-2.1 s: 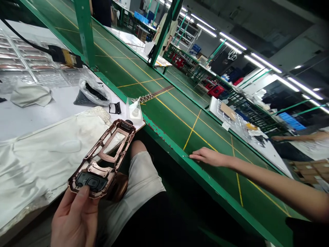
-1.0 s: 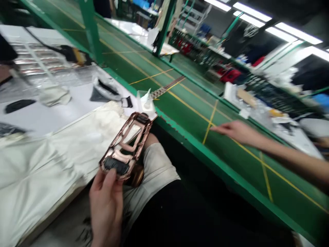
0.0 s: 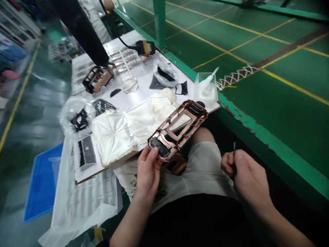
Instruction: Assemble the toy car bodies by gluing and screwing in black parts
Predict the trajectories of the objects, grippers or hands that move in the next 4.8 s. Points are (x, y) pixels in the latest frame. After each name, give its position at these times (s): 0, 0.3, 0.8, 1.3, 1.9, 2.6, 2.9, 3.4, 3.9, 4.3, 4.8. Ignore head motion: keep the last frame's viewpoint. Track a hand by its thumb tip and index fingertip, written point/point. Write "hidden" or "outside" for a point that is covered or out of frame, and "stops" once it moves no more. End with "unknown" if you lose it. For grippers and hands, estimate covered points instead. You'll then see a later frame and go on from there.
thin black applicator stick: (234, 148) hidden hidden hidden (257, 62) (237, 63) (226, 67) (222, 79) (195, 107) (168, 135) (167, 136)
right hand: (230, 150)/(226, 165) (184, 153)/(177, 149) (162, 144)/(162, 147) (163, 143)/(165, 148) (249, 86)/(249, 80) (228, 60)/(221, 80) (224, 62)/(220, 81) (211, 77)/(209, 86) unknown

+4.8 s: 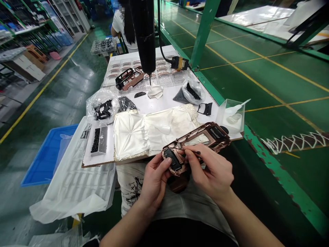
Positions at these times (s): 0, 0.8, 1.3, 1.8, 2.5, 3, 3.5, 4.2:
copper toy car body: (196, 144) (192, 150) (192, 150) (196, 149) (196, 145) (196, 145) (194, 149) (194, 150)
thin black applicator stick: (188, 151) (274, 110) (243, 111) (224, 148) (188, 151) (188, 152) (280, 117) (239, 113)
right hand: (187, 153)/(181, 150) (286, 104)/(275, 112) (249, 108)/(243, 117) (229, 144)/(228, 140) (186, 152)/(182, 150) (187, 152)/(181, 151) (291, 117)/(280, 118) (186, 158)/(186, 135)

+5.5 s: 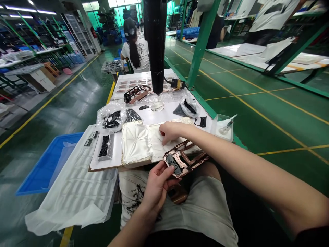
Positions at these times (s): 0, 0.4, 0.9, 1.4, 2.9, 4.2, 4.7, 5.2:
copper toy car body: (187, 157) (192, 153) (192, 154) (194, 156) stops
small white glue bottle: (162, 133) (182, 118) (217, 153) (206, 168) (210, 178) (208, 178) (211, 179) (211, 179)
left hand: (176, 165)/(175, 161) (176, 166)/(176, 162) (178, 170)/(177, 164) (179, 174)/(177, 167) (180, 178)/(178, 170) stops
right hand: (164, 145)/(163, 137) (178, 122)/(179, 122) (202, 151)/(199, 152) (194, 162)/(192, 167) (201, 171)/(196, 172) (198, 171)/(193, 170) (200, 173)/(195, 173) (200, 172)/(195, 172)

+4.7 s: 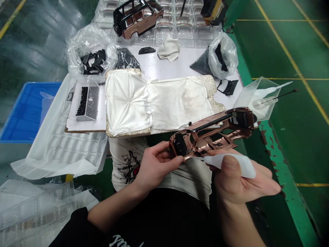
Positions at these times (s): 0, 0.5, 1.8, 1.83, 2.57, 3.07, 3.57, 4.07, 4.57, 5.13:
copper toy car body: (213, 134) (213, 134) (213, 134) (213, 134) (203, 141) (207, 135) (215, 134) stops
thin black applicator stick: (279, 96) (279, 96) (279, 96) (279, 96) (279, 96) (300, 91) (262, 120) (225, 150) (224, 150) outside
small white glue bottle: (231, 164) (231, 164) (229, 164) (229, 164) (185, 82) (181, 87) stops
right hand: (218, 154)/(210, 154) (217, 154)/(210, 153) (217, 153)/(209, 155) (218, 153)/(210, 155) (187, 87)/(182, 80) (309, 80)/(320, 74) unknown

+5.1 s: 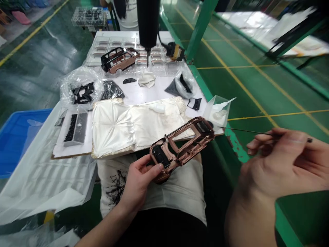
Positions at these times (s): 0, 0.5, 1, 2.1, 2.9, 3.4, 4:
copper toy car body: (182, 145) (180, 146) (181, 145) (182, 145) (179, 147) (175, 149) (176, 150)
thin black applicator stick: (265, 134) (230, 107) hidden (197, 161) (242, 110) (226, 108) (226, 108)
right hand: (286, 127)/(267, 131) (232, 105)/(227, 111) unknown

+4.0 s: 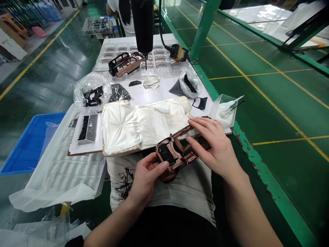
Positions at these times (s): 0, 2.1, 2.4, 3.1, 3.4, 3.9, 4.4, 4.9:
copper toy car body: (182, 148) (246, 180) (233, 169) (213, 153) (206, 147) (162, 105) (167, 116) (211, 71)
small white wiping cloth: (151, 82) (151, 82) (170, 81) (157, 81) (157, 84) (153, 89) (150, 84) (110, 72)
left hand: (170, 161)/(169, 153) (164, 107)/(166, 107) (171, 84)/(168, 81) (158, 87)/(159, 82) (161, 88)/(157, 88) (162, 85)/(158, 84) (157, 72)/(155, 73) (97, 26)/(105, 36)
right hand: (188, 138)/(186, 121) (271, 188)/(204, 159) unknown

